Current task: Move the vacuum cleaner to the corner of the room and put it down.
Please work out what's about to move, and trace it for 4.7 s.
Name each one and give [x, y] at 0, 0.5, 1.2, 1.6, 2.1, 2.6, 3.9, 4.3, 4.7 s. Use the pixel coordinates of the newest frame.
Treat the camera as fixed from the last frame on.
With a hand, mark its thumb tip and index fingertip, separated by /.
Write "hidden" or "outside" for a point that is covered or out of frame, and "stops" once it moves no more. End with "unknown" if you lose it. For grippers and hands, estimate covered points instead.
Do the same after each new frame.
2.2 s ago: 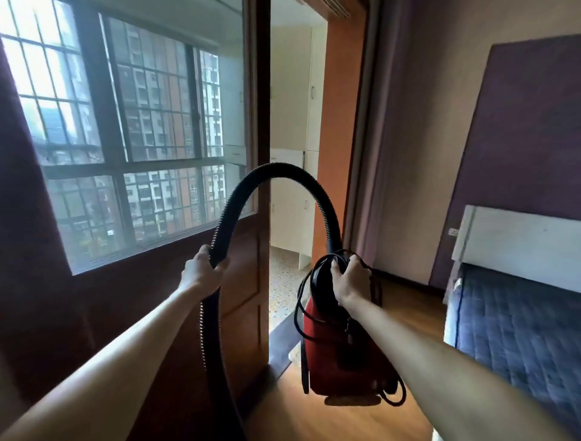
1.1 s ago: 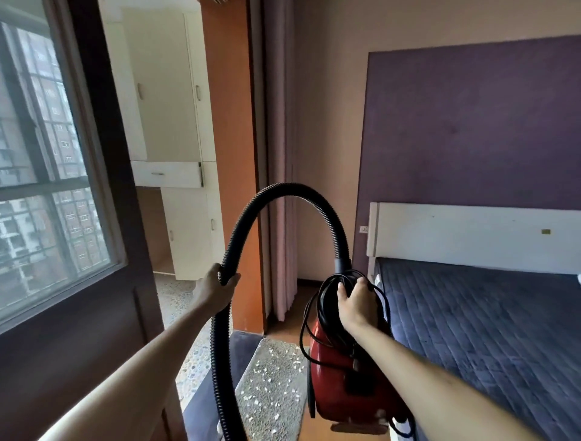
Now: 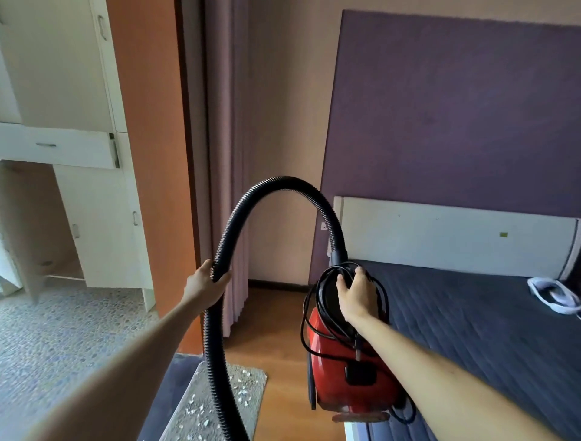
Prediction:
red and black vacuum cleaner: [351, 344] [343, 297] [341, 251] [338, 241] [324, 223] [316, 219] [283, 264] [277, 288] [272, 308]
black ribbed vacuum hose: [230, 235] [255, 207] [277, 193] [281, 190] [273, 182] [269, 180] [235, 247] [228, 281] [226, 306]
black power plug with cord: [358, 350] [350, 300] [346, 252] [342, 241] [328, 224] [320, 217] [294, 256] [287, 282] [282, 303]
left hand: [229, 273]/[221, 265] [252, 238]/[246, 236] [274, 215]/[268, 216] [278, 209]/[273, 210] [272, 198]/[266, 200] [268, 196]/[263, 196] [251, 263]/[248, 266] [247, 295]/[243, 298] [244, 320]/[239, 324]
right hand: [342, 274]/[353, 273] [341, 243]/[348, 246] [338, 215]/[344, 217] [335, 209]/[340, 210] [320, 197]/[325, 198] [312, 195]/[315, 196] [272, 252]/[272, 253] [267, 278]/[268, 278] [263, 299]/[264, 299]

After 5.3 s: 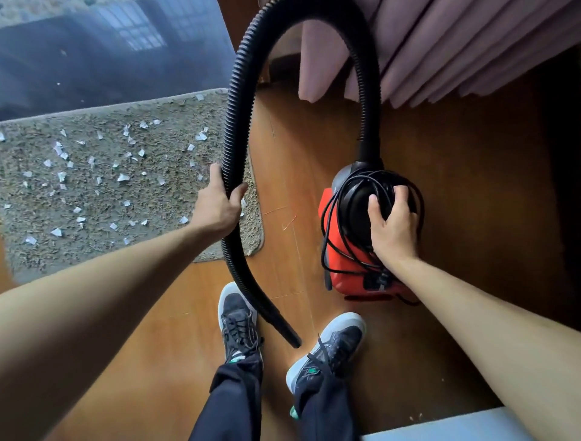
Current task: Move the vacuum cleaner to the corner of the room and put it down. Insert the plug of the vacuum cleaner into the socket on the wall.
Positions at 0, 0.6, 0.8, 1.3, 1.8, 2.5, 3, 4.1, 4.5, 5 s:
red and black vacuum cleaner: [366, 232] [371, 218] [372, 216] [374, 221] stops
black ribbed vacuum hose: [242, 86] [236, 90] [233, 85] [229, 104] [269, 110] stops
black power plug with cord: [385, 275] [393, 267] [392, 267] [386, 263] stops
left hand: [244, 183]/[228, 179] [242, 179]/[229, 172] [235, 182]/[221, 175] [238, 154]/[213, 128] unknown
right hand: [375, 197]/[386, 195] [389, 188]/[402, 184] [387, 188]/[400, 185] [394, 183]/[423, 146] unknown

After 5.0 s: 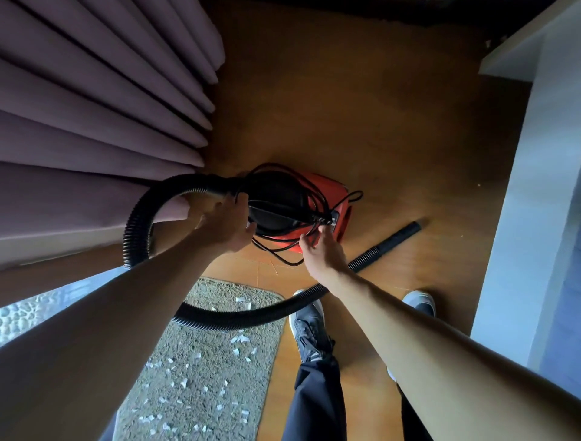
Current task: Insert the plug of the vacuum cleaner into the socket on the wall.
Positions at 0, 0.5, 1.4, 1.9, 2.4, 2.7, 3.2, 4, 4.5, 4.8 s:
black power plug with cord: [325, 218] [331, 198] [355, 112] outside hidden hidden hidden hidden hidden hidden
left hand: [254, 219]/[240, 202] [243, 215]/[243, 201] [320, 241]/[317, 241] [434, 184]/[459, 180] unknown
right hand: [301, 230]/[317, 227] [315, 189]/[315, 204] [345, 129]/[352, 120] outside unknown

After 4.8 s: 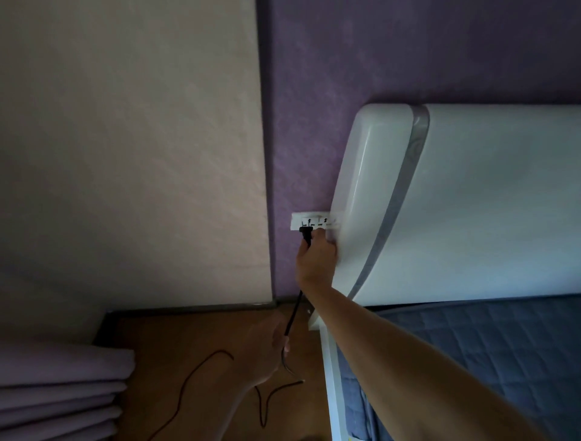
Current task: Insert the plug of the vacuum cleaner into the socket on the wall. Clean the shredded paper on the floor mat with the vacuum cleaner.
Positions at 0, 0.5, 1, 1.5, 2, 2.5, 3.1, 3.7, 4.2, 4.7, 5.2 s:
left hand: [280, 331]/[285, 340] [287, 330]/[293, 334] [291, 332]/[299, 338] [288, 329]/[299, 330] [291, 328]/[302, 331] [289, 320]/[297, 320] [285, 322]/[293, 322] [282, 320]/[296, 316] [239, 267]/[221, 248] outside unknown
right hand: [309, 235]/[312, 235] [308, 242]/[313, 238] [309, 247]/[312, 238] [310, 246]/[313, 236] [310, 244]/[314, 233] [313, 236]/[319, 227] [311, 236]/[316, 226] [310, 234]/[314, 229] [258, 222]/[290, 188] [38, 68]/outside unknown

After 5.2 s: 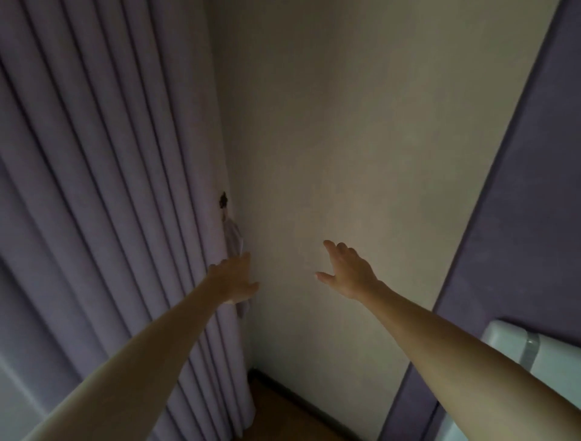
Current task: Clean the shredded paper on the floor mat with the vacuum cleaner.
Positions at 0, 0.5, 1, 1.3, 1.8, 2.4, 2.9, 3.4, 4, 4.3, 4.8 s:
left hand: [258, 283]/[246, 259] [228, 346]/[227, 309] outside/[265, 407] outside outside outside outside outside outside outside outside
right hand: [315, 271]/[327, 242] [294, 352]/[311, 316] outside/[355, 437] outside outside outside outside outside outside outside outside

